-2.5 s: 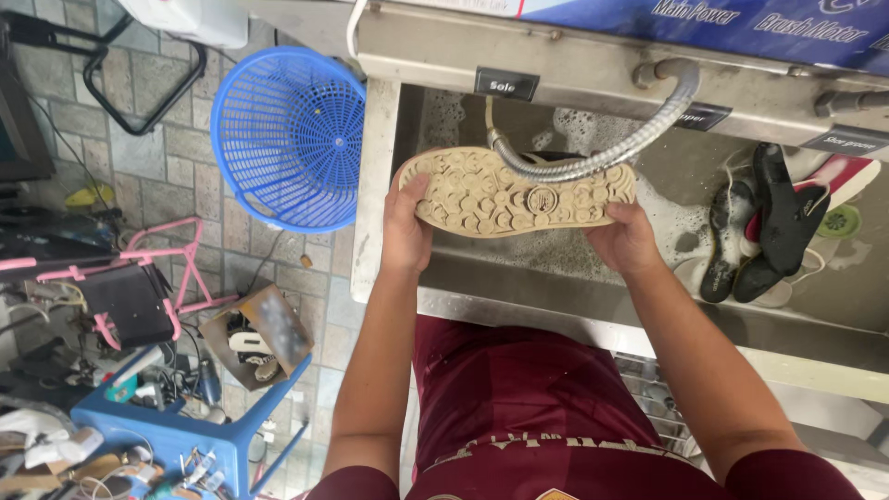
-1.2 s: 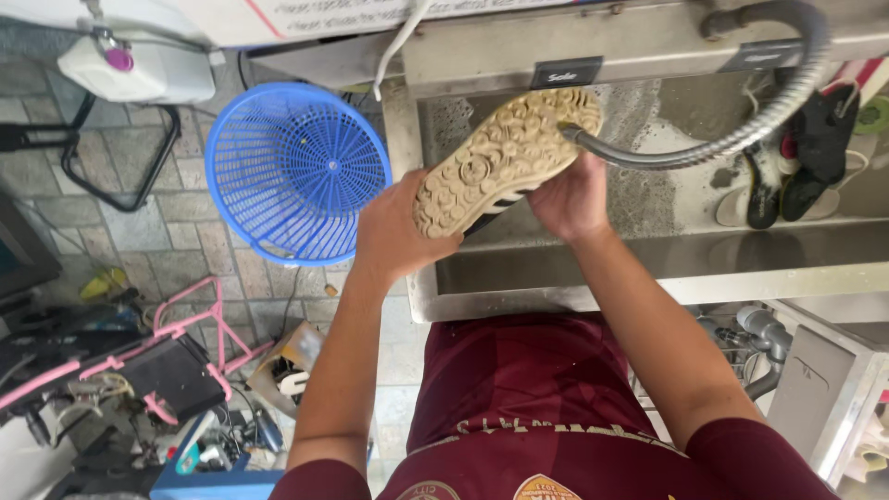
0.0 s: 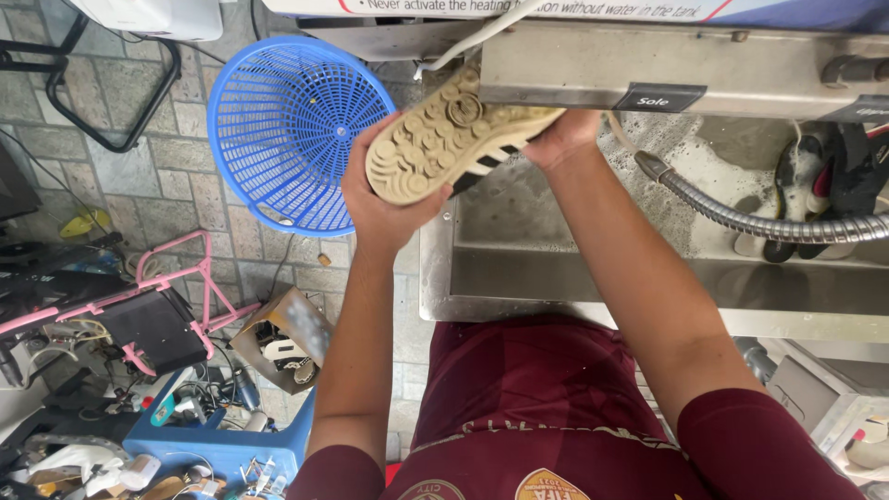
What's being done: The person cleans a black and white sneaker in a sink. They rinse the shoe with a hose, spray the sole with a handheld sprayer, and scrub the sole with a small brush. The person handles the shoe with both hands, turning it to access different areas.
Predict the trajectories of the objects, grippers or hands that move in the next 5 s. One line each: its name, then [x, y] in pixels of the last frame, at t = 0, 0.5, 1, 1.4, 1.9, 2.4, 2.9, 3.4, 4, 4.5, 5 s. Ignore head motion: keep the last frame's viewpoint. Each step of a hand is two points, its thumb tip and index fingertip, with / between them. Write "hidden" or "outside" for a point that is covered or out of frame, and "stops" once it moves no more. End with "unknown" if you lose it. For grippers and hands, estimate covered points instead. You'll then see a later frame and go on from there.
black and white sneaker with tan sole: [465, 122] [445, 153] [448, 173] [443, 173] [485, 176] [486, 120] [492, 120] [489, 126] [503, 126] [506, 134] [529, 178]
left hand: [448, 187]/[396, 120] [442, 225]/[377, 166] [439, 257]/[376, 210] [443, 257]/[378, 209] [450, 250]/[400, 185] [468, 138]/[425, 81] [479, 162]/[434, 90] [470, 167]/[433, 93] [486, 161]/[448, 90] [487, 178]/[448, 108] [472, 258]/[441, 179]
right hand: [604, 50]/[522, 34] [568, 51]/[492, 47] [556, 62]/[476, 67] [543, 53]/[476, 54] [620, 94]/[540, 79] [610, 58]/[542, 48] [603, 48]/[538, 37] [619, 67]/[553, 51] [636, 66]/[564, 47] [622, 56]/[551, 42] [686, 121]/[583, 102]

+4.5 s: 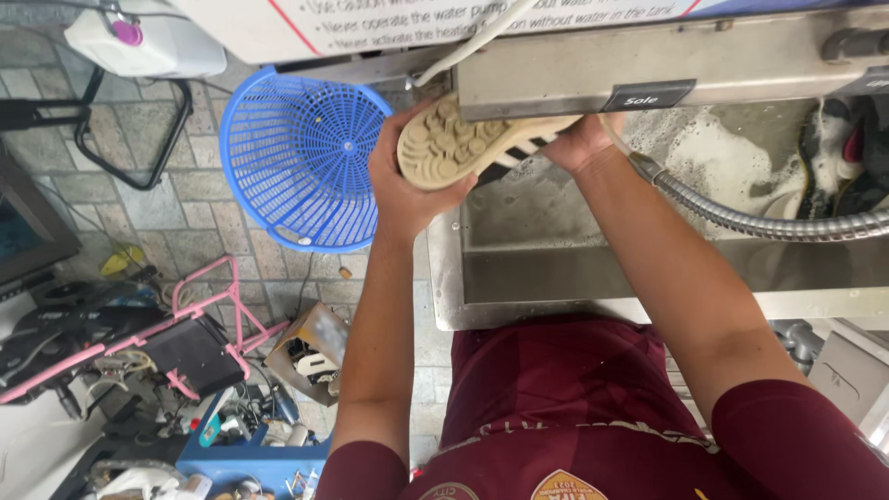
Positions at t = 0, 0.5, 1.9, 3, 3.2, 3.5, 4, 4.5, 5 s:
black and white sneaker with tan sole: [493, 133] [515, 175] [479, 156] [575, 142] [571, 126] [573, 134] [568, 129] [570, 140] [569, 131]
left hand: [473, 177]/[432, 110] [463, 257]/[428, 180] [497, 238]/[426, 185] [538, 188]/[511, 112] [542, 152]/[503, 94] [545, 128]/[525, 91] [533, 123]/[514, 89] [542, 131]/[521, 91] [544, 125]/[517, 77]
right hand: [605, 49]/[534, 40] [669, 110]/[566, 97] [562, 40]/[493, 49] [670, 135]/[617, 108] [669, 117]/[618, 99] [691, 102]/[634, 87] [690, 88]/[640, 75] [694, 88]/[636, 79] [685, 88]/[634, 78]

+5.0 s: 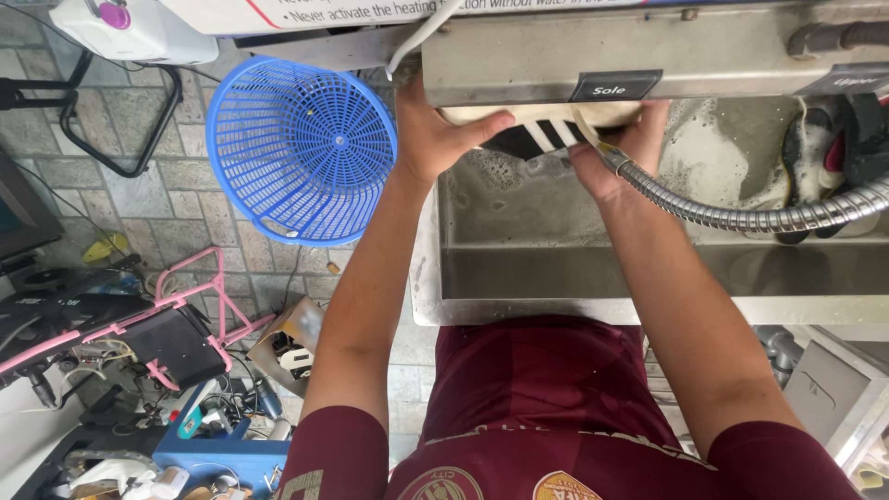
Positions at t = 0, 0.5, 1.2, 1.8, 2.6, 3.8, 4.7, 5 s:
black and white sneaker with tan sole: [539, 125] [514, 123] [489, 120] [491, 127] [496, 130] [519, 129] [601, 169] [658, 179]
left hand: [510, 118]/[483, 70] [496, 143]/[433, 76] [480, 129]/[421, 68] [478, 153]/[420, 96] [483, 168]/[421, 106] [466, 105]/[437, 69] [534, 240]/[516, 150] [586, 237]/[579, 163]
right hand: [654, 82]/[607, 73] [622, 69]/[579, 55] [608, 54]/[556, 57] [608, 62]/[557, 50] [613, 78]/[557, 65] [608, 88]/[605, 65] [720, 176]/[712, 103] [755, 162]/[747, 86]

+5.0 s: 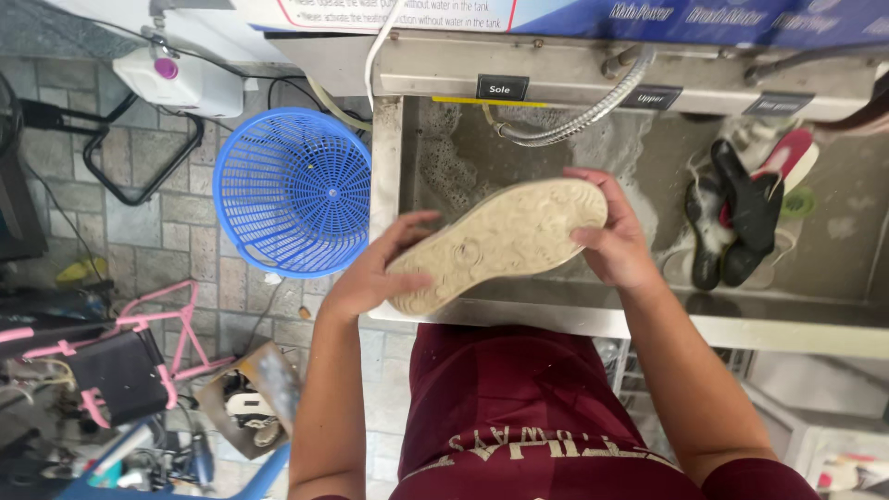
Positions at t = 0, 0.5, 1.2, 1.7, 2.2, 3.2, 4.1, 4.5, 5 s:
black and white sneaker with tan sole: [497, 239] [463, 221] [421, 214] [346, 289] [255, 336] [393, 227] [384, 223] stops
blue spray gun with white bottle: hidden hidden hidden hidden hidden [557, 246] [529, 235] [522, 228] [515, 225]
left hand: [427, 282]/[438, 219] [473, 294]/[421, 249] [434, 293]/[378, 246] [364, 374]/[314, 322] [301, 405]/[238, 377] [382, 284]/[362, 234] [373, 269]/[352, 235] [382, 265]/[351, 235] [382, 263]/[351, 234]
right hand: [573, 233]/[568, 173] [723, 34]/[740, 29] outside unknown

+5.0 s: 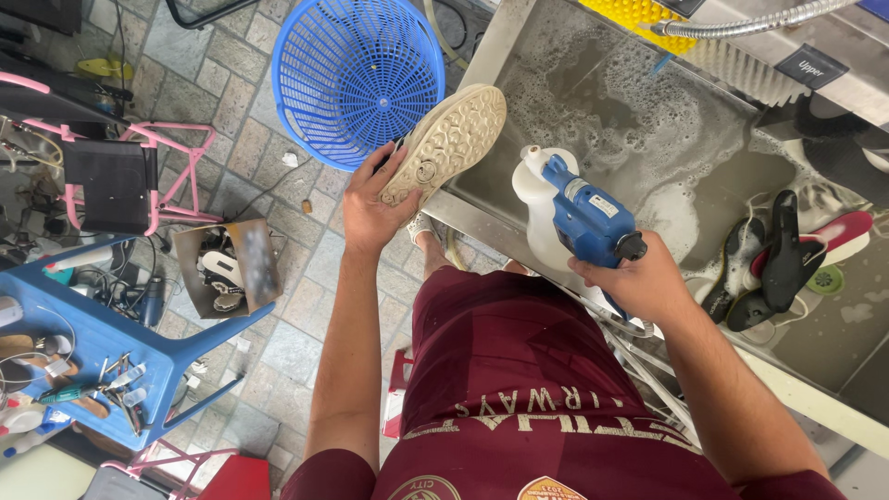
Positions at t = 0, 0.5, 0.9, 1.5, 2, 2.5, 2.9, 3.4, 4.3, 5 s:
blue spray gun with white bottle: [579, 215] [574, 211] [578, 210] [564, 226] [574, 238] [577, 226] [586, 242] [572, 237] [557, 237] [543, 239]
right hand: [574, 268]/[576, 249] [569, 263]/[573, 247] [572, 262]/[574, 246] [566, 275]/[574, 260] [574, 285]/[570, 260] [574, 279]/[579, 265] [581, 293]/[584, 273] [569, 292]/[573, 275] [555, 290]/[557, 274] [541, 290]/[547, 275]

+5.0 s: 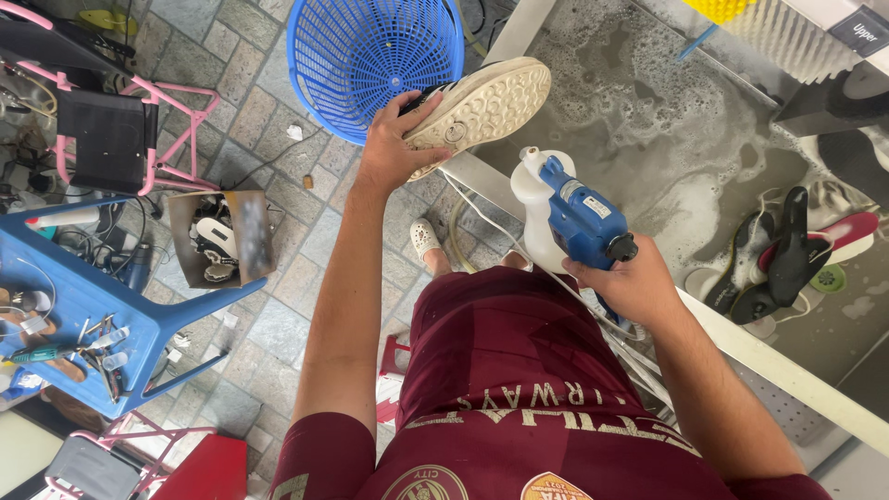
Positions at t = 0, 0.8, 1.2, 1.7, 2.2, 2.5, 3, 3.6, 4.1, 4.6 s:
blue spray gun with white bottle: [574, 215] [551, 217] [563, 219] [552, 224] [540, 225] [540, 223] [541, 221] [544, 224] [551, 227] [567, 241]
left hand: [449, 164]/[439, 99] [441, 154]/[437, 97] [436, 124]/[431, 93] [434, 126]/[431, 95] [436, 126]/[432, 95] [436, 125]/[432, 94] [437, 126]/[433, 96] [438, 127]/[433, 96] [441, 127]/[436, 95] [445, 130]/[436, 101]
right hand: [568, 268]/[574, 254] [551, 271]/[557, 259] [559, 274]/[561, 253] [553, 275]/[557, 248] [545, 274]/[551, 250] [545, 274]/[550, 248] [546, 273]/[551, 246] [547, 275]/[554, 247] [552, 276]/[555, 249] [570, 285]/[573, 261]

